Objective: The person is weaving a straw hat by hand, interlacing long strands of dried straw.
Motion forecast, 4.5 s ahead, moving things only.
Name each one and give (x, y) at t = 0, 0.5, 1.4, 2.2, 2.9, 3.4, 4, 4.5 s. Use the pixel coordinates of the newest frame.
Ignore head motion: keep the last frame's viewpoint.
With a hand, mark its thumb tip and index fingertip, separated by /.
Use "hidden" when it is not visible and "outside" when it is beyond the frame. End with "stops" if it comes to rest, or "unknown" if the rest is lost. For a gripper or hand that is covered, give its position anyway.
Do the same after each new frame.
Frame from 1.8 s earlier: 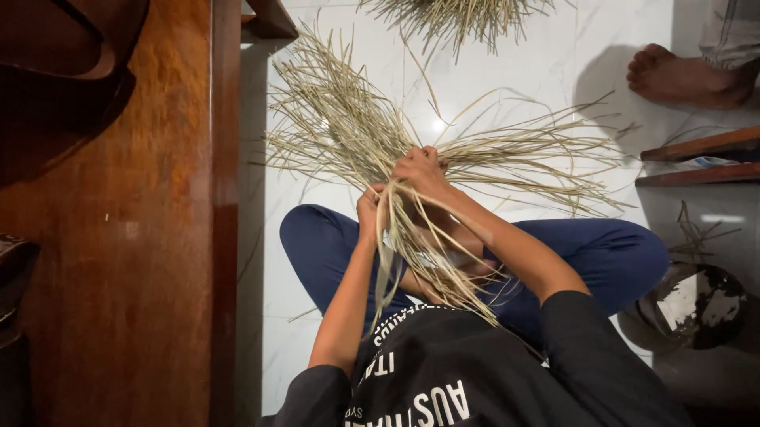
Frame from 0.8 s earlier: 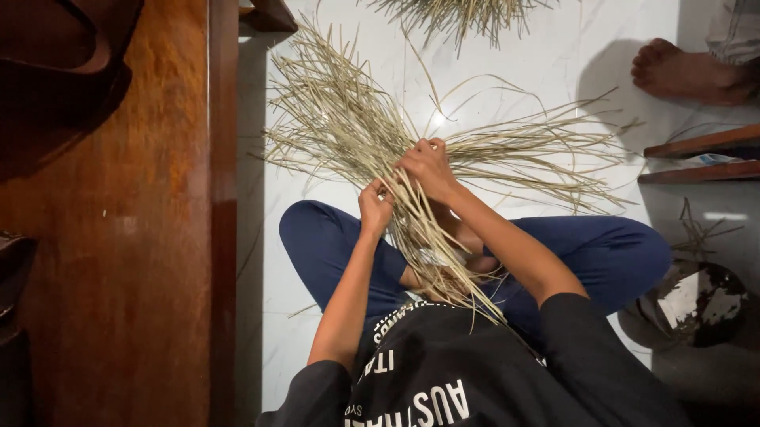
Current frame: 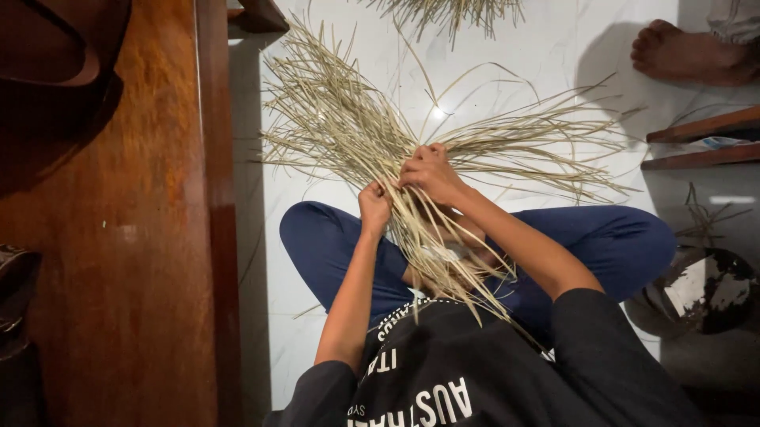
left hand: (394, 188)/(395, 184) (393, 187)/(395, 185) (398, 191)/(398, 186) (400, 187)/(396, 181) (403, 188)/(399, 179) (404, 168)/(400, 175) (335, 132)/(344, 156) (398, 173)/(387, 175)
right hand: (400, 183)/(404, 182) (399, 185)/(406, 181) (405, 179)/(404, 176) (404, 177)/(415, 179) (401, 173)/(408, 167) (403, 212)/(406, 162) (476, 217)/(462, 227) (403, 162)/(398, 164)

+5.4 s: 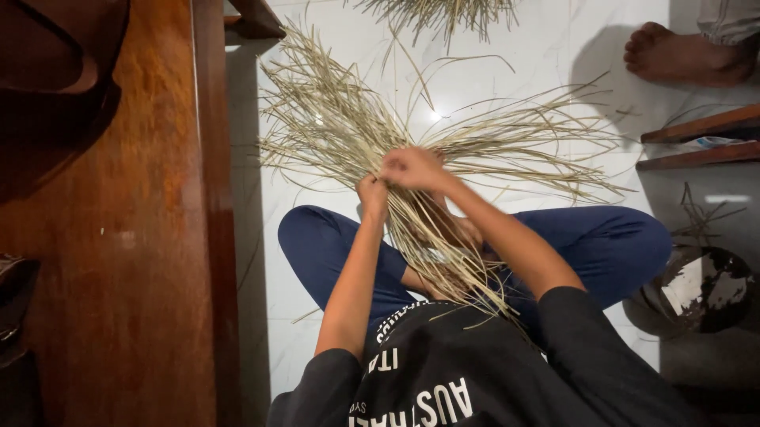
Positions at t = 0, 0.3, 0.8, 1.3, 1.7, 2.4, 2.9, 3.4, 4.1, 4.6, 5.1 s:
right hand: (382, 175)/(384, 168) (353, 243)/(330, 229) (401, 173)/(403, 177) (408, 168)/(407, 172) (387, 178)/(391, 171) (380, 175)/(389, 170) (382, 174)/(392, 167) (393, 167)/(396, 168) (384, 174)/(397, 167) (394, 166)/(400, 168) (394, 169)/(399, 169)

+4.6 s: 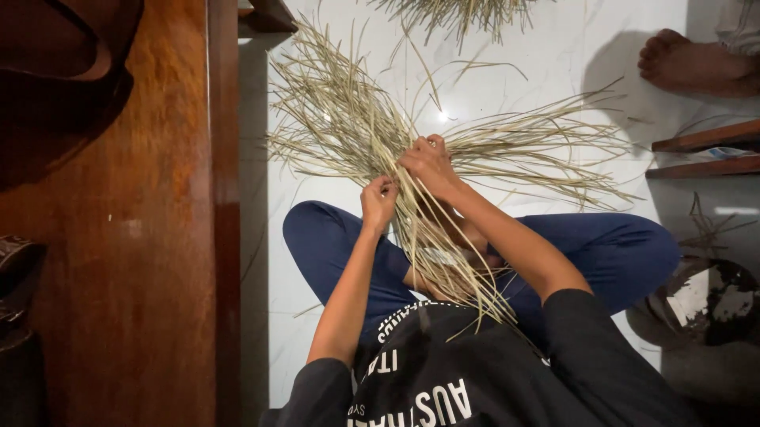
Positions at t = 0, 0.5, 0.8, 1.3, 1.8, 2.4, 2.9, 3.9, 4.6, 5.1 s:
right hand: (400, 167)/(405, 169) (399, 170)/(405, 171) (398, 182)/(406, 179) (399, 177)/(410, 175) (404, 167)/(413, 168) (404, 177)/(413, 170) (408, 178)/(417, 175) (399, 174)/(409, 173) (399, 178)/(410, 162) (405, 186)/(413, 177)

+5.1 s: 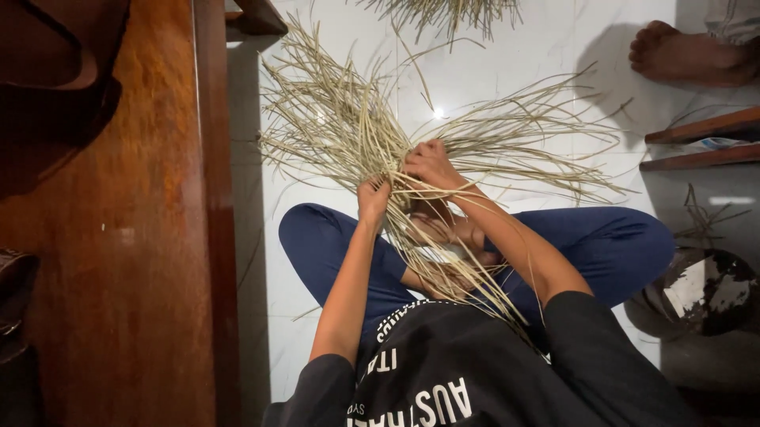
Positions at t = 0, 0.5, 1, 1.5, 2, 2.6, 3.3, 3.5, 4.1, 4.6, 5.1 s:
partly woven straw hat with long loose strands: (395, 164) (394, 164) (395, 165) (394, 165) (399, 167) (399, 167) (397, 167) (397, 167) (400, 168) (408, 164) (406, 145)
left hand: (389, 181)/(386, 191) (392, 178)/(386, 189) (388, 181)/(376, 198) (386, 178)/(382, 192) (381, 171)/(378, 177) (325, 132)/(323, 144) (405, 177)/(399, 187) (406, 176)/(398, 189) (402, 171)/(392, 195) (408, 187)/(410, 175) (401, 154)/(401, 163)
right hand: (402, 184)/(410, 175) (399, 182)/(404, 170) (403, 181)/(408, 167) (396, 180)/(393, 166) (389, 214)/(402, 197) (503, 261)/(479, 267) (401, 171)/(404, 167) (400, 170)/(404, 166) (404, 167)/(405, 169) (373, 206)/(375, 206) (412, 178)/(411, 180)

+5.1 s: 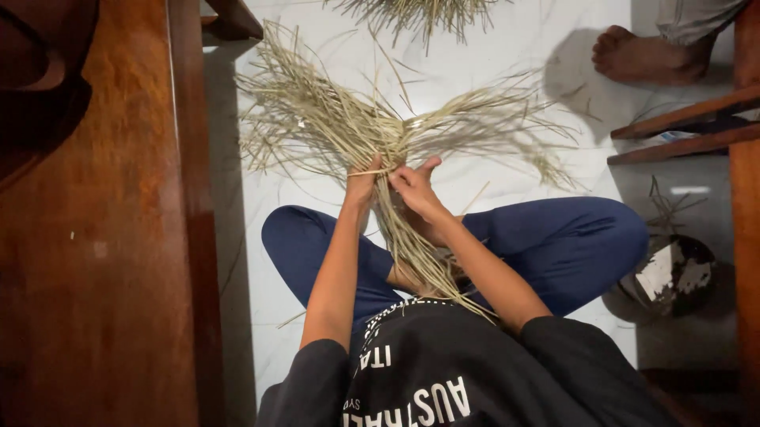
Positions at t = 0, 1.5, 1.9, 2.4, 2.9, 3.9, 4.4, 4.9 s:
partly woven straw hat with long loose strands: (385, 147) (401, 176) (401, 175) (399, 175) (401, 173) (405, 174) (406, 174) (399, 175)
left hand: (381, 155)/(381, 165) (411, 190)/(381, 202) (411, 190)/(380, 201) (406, 184)/(379, 203) (403, 179)/(381, 196) (398, 195)/(391, 190) (398, 192)/(397, 188) (395, 186)/(396, 182)
right hand: (391, 180)/(391, 182) (413, 191)/(416, 187) (409, 184)/(410, 179) (405, 185)/(410, 180) (410, 178)/(417, 178) (418, 188)/(420, 187) (420, 183)/(422, 185) (399, 174)/(393, 174)

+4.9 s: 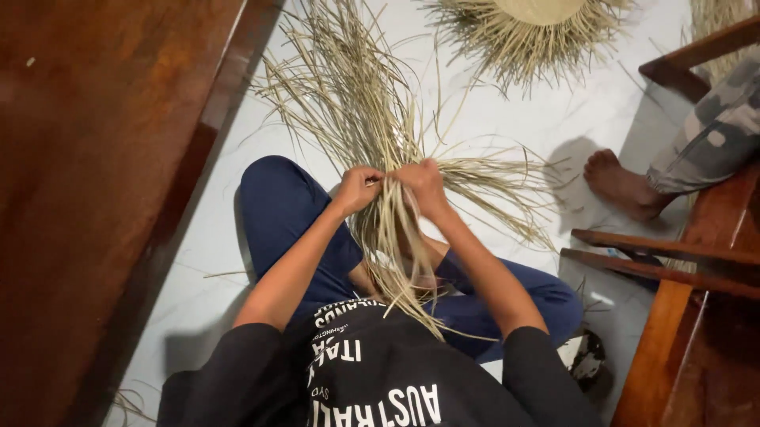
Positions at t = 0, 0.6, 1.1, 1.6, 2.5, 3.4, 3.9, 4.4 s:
right hand: (398, 172)/(394, 170) (389, 178)/(400, 173) (392, 179)/(396, 174) (394, 182)/(399, 180) (387, 176)/(395, 170) (400, 178)/(402, 178) (399, 179)/(406, 179) (401, 173)/(409, 173)

